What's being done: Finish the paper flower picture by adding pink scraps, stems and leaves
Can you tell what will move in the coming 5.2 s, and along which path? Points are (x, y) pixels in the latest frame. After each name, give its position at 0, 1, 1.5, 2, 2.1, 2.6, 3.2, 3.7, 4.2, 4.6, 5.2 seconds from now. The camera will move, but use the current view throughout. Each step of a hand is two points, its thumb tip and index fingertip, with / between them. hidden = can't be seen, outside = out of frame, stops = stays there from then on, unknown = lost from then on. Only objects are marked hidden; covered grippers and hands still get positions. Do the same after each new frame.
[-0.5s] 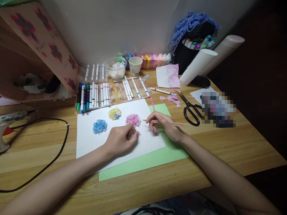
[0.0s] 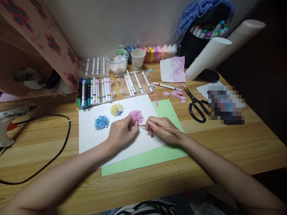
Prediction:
wooden craft tool: (162, 128) (159, 128) (156, 114) (192, 99) (190, 100) (185, 109) (165, 128) (159, 128) (157, 129) (151, 125) (200, 99)
pink paper scrap: hidden hidden hidden (177, 92) (178, 94) (162, 107) (140, 130) (137, 125) (136, 124) (133, 122) hidden
left hand: (137, 124)/(133, 128) (131, 117)/(128, 126) (128, 116)/(126, 126) (134, 120)/(131, 129) (134, 119)/(132, 129) (137, 122)/(136, 125) (138, 129)/(136, 131) (135, 123)/(131, 127) (131, 120)/(128, 126) (127, 117)/(125, 125) (131, 121)/(131, 126)
right hand: (149, 124)/(148, 132) (145, 120)/(145, 129) (144, 106)/(148, 119) (181, 96)/(182, 96) (179, 97)/(180, 96) (164, 106)/(172, 105) (149, 121)/(147, 126) (145, 124)/(146, 129) (143, 124)/(144, 131) (135, 119)/(139, 126) (190, 89)/(183, 94)

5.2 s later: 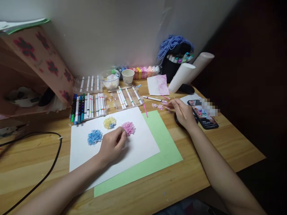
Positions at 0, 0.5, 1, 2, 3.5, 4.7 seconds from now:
wooden craft tool: (180, 110) (176, 108) (157, 132) (153, 138) (137, 125) (143, 128)
pink paper scrap: hidden (167, 104) (139, 137) (133, 136) (126, 131) hidden
left hand: (124, 133)/(124, 138) (125, 132)/(125, 137) (136, 140)/(137, 140) (131, 137)/(128, 141) (120, 127)/(121, 133) (119, 127)/(122, 133)
right hand: (171, 102)/(167, 106) (168, 107)/(170, 107) (143, 135)/(148, 130) (141, 134)/(137, 140) (128, 127)/(133, 135) (131, 126)/(135, 135)

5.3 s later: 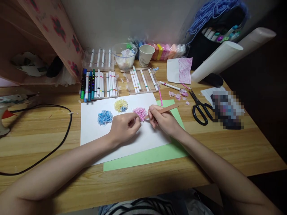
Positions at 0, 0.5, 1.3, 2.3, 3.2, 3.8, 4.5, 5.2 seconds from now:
wooden craft tool: (163, 110) (158, 115) (165, 102) (167, 103) (173, 103) (188, 91) (202, 95) (197, 94)
white sheet with paper flowers: (126, 127) (126, 127) (126, 127) (126, 127) (132, 127) (120, 93) (133, 110) (129, 125)
left hand: (138, 119)/(139, 124) (135, 115)/(136, 122) (131, 112)/(135, 119) (134, 116)/(138, 121) (93, 139)/(94, 138) (58, 104)/(69, 102) (94, 109)/(97, 108) (106, 115)/(102, 119)
right hand: (149, 107)/(151, 119) (144, 113)/(147, 122) (156, 96)/(154, 105) (158, 96)/(157, 107) (177, 96)/(170, 103) (184, 92)/(173, 92) (208, 85)/(189, 88) (188, 101)/(193, 98)

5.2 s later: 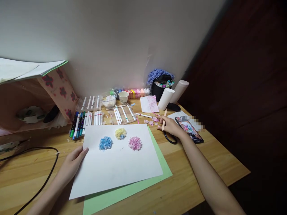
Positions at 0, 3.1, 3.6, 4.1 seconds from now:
wooden craft tool: (164, 121) (158, 129) stops
white sheet with paper flowers: (117, 157) (117, 160) (111, 154) (120, 160)

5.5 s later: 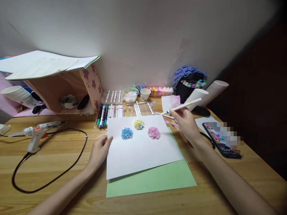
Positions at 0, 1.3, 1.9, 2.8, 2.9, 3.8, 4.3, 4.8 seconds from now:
white marker with yellow band and green tip: (183, 106) (199, 153) (146, 140) (145, 141) (145, 141) (152, 150) (152, 150) (148, 141)
left hand: (113, 137)/(112, 143) (115, 149)/(112, 155) (118, 142)/(118, 151) (119, 143)/(119, 151) (119, 143)/(119, 151) (118, 143)/(119, 151) (118, 143)/(119, 151) (126, 144)/(124, 146)
right hand: (170, 111)/(171, 111) (183, 152)/(177, 156) (140, 141)/(140, 141) (140, 141)/(139, 141) (140, 142)/(140, 142) (147, 154)/(147, 155) (148, 154)/(148, 155) (144, 142)/(141, 141)

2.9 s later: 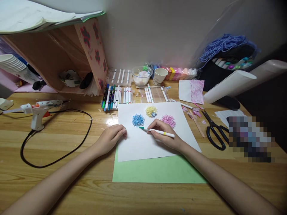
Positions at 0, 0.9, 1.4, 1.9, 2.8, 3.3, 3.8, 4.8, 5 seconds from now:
white marker with yellow band and green tip: (158, 131) (165, 142) (166, 142) (163, 132) (154, 137) (107, 120) (110, 117) (103, 121) (104, 121)
white marker with green band: (164, 94) (164, 94) (164, 94) (164, 94) (164, 94) hidden hidden (157, 91) (157, 92)
white marker cap: hidden hidden hidden (131, 131) (137, 139) (94, 126) (98, 123) (91, 129) (93, 129)
left hand: (125, 130)/(125, 138) (125, 130)/(126, 138) (125, 129)/(125, 138) (134, 132)/(131, 133) (130, 137)/(125, 147) (99, 128)/(95, 129) (102, 124)/(100, 128) (96, 127)/(95, 130) (98, 128)/(96, 129)
right hand: (151, 131)/(150, 131) (157, 144)/(158, 146) (161, 146)/(160, 146) (157, 133)/(153, 131) (151, 144)/(141, 134) (157, 92)/(158, 93) (162, 104)/(163, 105) (157, 91)/(157, 94) (157, 92)/(157, 94)

